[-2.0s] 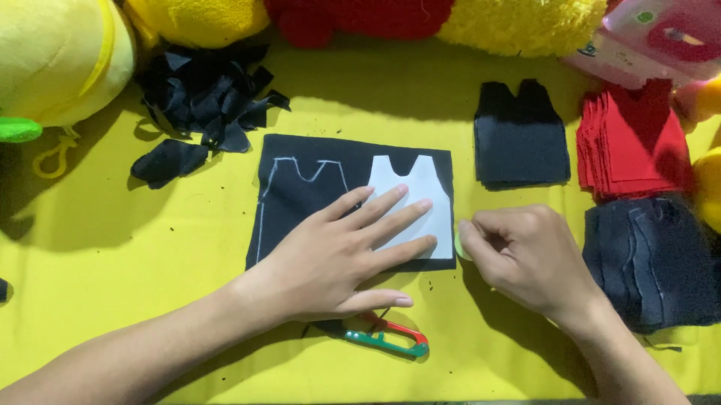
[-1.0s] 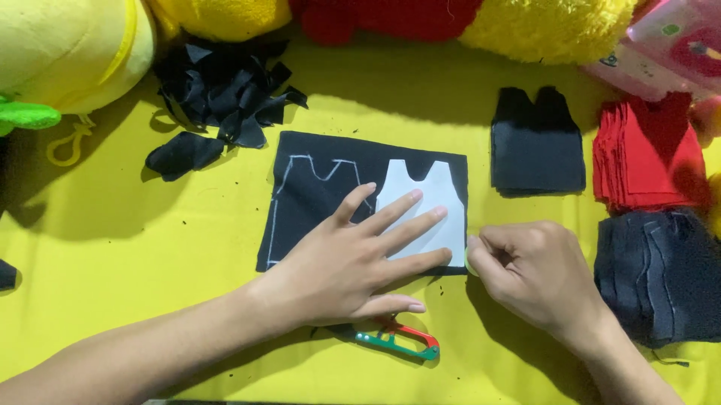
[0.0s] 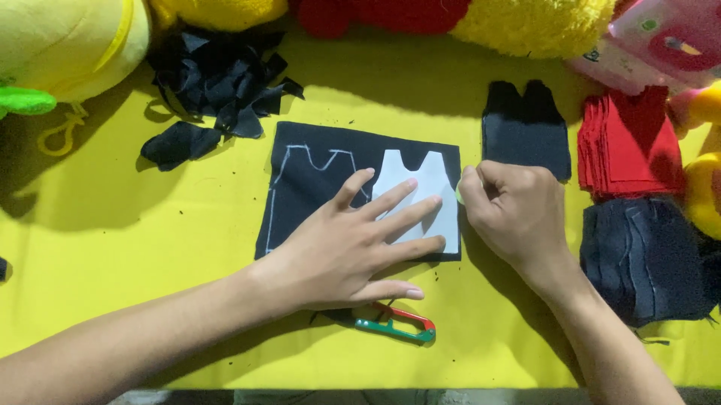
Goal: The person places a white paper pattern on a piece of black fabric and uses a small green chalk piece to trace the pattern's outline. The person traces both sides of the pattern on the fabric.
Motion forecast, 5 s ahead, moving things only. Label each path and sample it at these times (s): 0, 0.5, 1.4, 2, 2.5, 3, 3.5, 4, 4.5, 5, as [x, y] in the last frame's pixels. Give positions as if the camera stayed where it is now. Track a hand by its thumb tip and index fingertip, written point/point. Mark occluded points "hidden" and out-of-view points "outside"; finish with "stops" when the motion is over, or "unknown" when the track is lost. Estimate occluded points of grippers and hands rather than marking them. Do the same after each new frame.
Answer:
small green chalk piece: [461, 191] [462, 213] [474, 189] [468, 183] [466, 181] [468, 181] [466, 184] [455, 170] [466, 138] [451, 160]
left hand: [423, 297]/[440, 241] [425, 300]/[442, 237] [425, 302]/[443, 234] [427, 304]/[440, 235] [428, 299]/[442, 235] [428, 299]/[442, 235] [428, 299]/[443, 233] [428, 302]/[438, 236] [431, 304]/[440, 237] [436, 289]/[430, 212]
right hand: [473, 170]/[504, 208] [474, 196]/[505, 236] [479, 185]/[476, 190] [473, 177]/[471, 175] [471, 179]/[469, 173] [474, 178]/[473, 174] [472, 181]/[471, 174] [460, 165]/[456, 163] [469, 130]/[468, 123] [454, 161]/[463, 154]

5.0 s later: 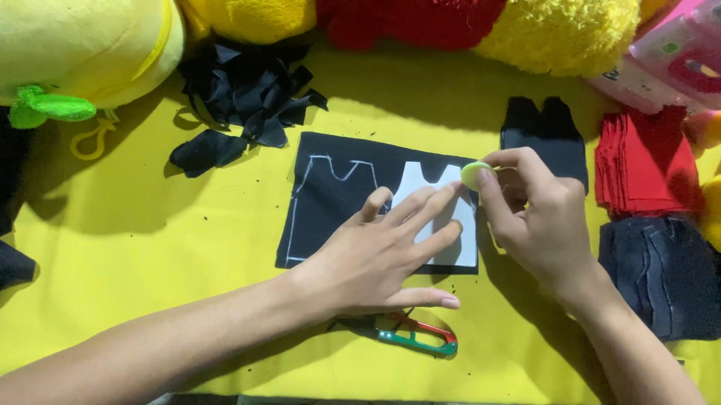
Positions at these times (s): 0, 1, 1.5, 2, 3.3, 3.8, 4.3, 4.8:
small green chalk piece: [474, 175] [477, 171] [475, 171] [476, 154] [450, 169] [438, 185] [432, 178] [426, 170]
left hand: [457, 303]/[451, 225] [473, 311]/[466, 221] [472, 317]/[468, 221] [471, 320]/[469, 222] [473, 333]/[459, 224] [471, 334]/[463, 230] [469, 337]/[470, 232] [471, 341]/[457, 232]
right hand: [478, 176]/[486, 170] [475, 165]/[479, 169] [472, 163]/[475, 172] [480, 152]/[478, 137] [472, 183]/[456, 170] [502, 186]/[450, 184] [431, 174]/[437, 187] [427, 150]/[425, 161]

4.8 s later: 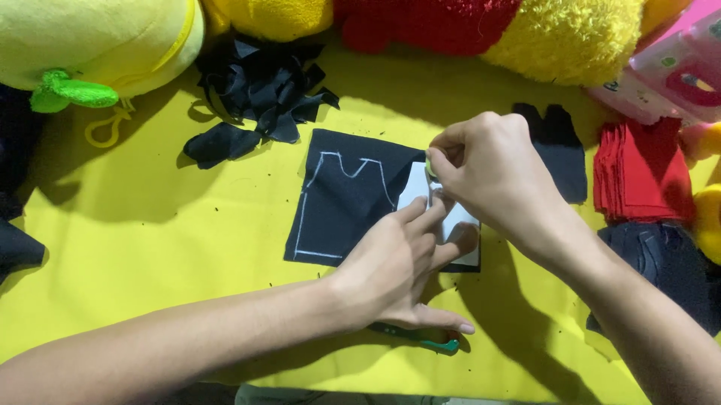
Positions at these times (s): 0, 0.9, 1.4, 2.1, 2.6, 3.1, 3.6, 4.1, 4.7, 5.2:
small green chalk piece: [430, 168] [430, 164] [430, 166] [494, 157] [495, 174] [494, 174] [494, 176] [492, 171] [485, 165] [471, 161]
left hand: [471, 334]/[458, 229] [487, 304]/[470, 224] [487, 273]/[463, 230] [507, 285]/[474, 202] [504, 281]/[475, 203] [503, 278]/[478, 199] [499, 274]/[478, 198] [499, 274]/[478, 200] [501, 281]/[472, 205] [502, 277]/[470, 205]
right hand: [433, 148]/[429, 159] [429, 161]/[438, 152] [430, 161]/[436, 150] [502, 146]/[497, 146] [502, 167]/[500, 163] [500, 169]/[499, 163] [500, 171]/[500, 163] [499, 168]/[502, 157] [492, 163]/[495, 153] [478, 159]/[480, 152]

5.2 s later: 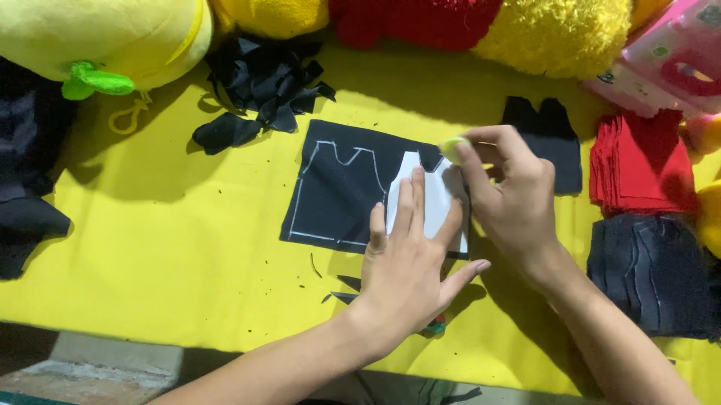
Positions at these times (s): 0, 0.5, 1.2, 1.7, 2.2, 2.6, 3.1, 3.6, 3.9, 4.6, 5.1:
small green chalk piece: [453, 149] [416, 144] [406, 138] [396, 156] [396, 164] [396, 170] [396, 178] [385, 179] [377, 180] [478, 230] [459, 251]
left hand: [486, 263]/[456, 193] [483, 265]/[452, 211] [481, 272]/[456, 200] [480, 273]/[458, 195] [479, 272]/[462, 196] [471, 278]/[456, 192] [482, 271]/[457, 194] [480, 265]/[456, 196] [478, 266]/[459, 197] [428, 222]/[444, 203] [435, 216]/[442, 204]
right hand: [458, 145]/[462, 140] [420, 143]/[419, 136] [409, 135]/[403, 125] [418, 171]/[395, 147] [436, 205]/[381, 185] [408, 167]/[399, 147] [450, 198]/[392, 165] [444, 213]/[384, 185] [406, 202]/[382, 179] [492, 236]/[488, 229] [459, 264]/[463, 250]

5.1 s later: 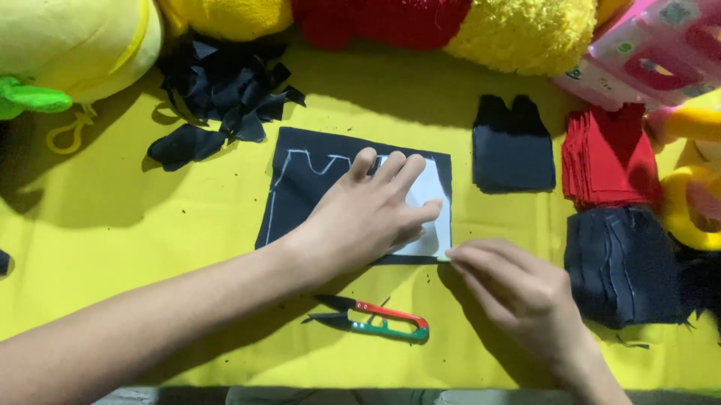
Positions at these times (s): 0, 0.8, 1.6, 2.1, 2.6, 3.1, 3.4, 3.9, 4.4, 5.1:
small green chalk piece: [445, 259] hidden [448, 232] [434, 218] [353, 235] [365, 222] [351, 249] [423, 191] [436, 195] [435, 190]
left hand: [417, 222]/[424, 209] [421, 227]/[412, 212] [411, 241]/[421, 230] [450, 296]/[433, 230] [435, 308]/[441, 249] [468, 310]/[440, 265] [456, 319]/[440, 300] [476, 290]/[422, 222] [481, 292]/[434, 219] [477, 285]/[431, 207]
right hand: [446, 273]/[449, 258] [378, 288]/[374, 258] [460, 233]/[459, 225] [448, 232]/[441, 209] [370, 251]/[354, 232] [380, 235]/[371, 218] [376, 259]/[350, 248] [427, 196]/[430, 182] [445, 193]/[443, 185] [444, 187]/[442, 179]

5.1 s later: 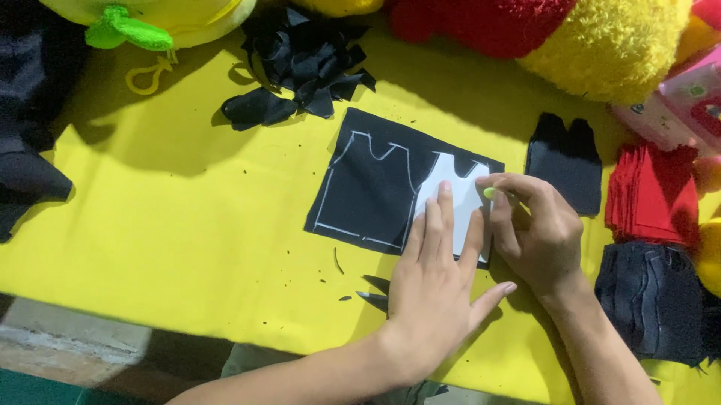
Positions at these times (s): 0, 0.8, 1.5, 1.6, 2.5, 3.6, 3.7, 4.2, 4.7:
small green chalk piece: [490, 192] [487, 193] [481, 180] [463, 190] [412, 195] hidden hidden [503, 188] [502, 205]
left hand: [513, 291]/[480, 209] [513, 293]/[480, 209] [507, 289]/[476, 210] [499, 293]/[476, 210] [499, 292]/[471, 224] [506, 294]/[442, 265] [505, 294]/[440, 271] [475, 273]/[476, 207] [463, 210]/[464, 193]
right hand: [501, 191]/[500, 183] [497, 191]/[496, 186] [497, 178]/[492, 174] [476, 186]/[470, 186] [429, 214]/[412, 199] [424, 278]/[401, 265] [411, 295]/[405, 283] [515, 176]/[518, 167] [514, 196]/[509, 192]

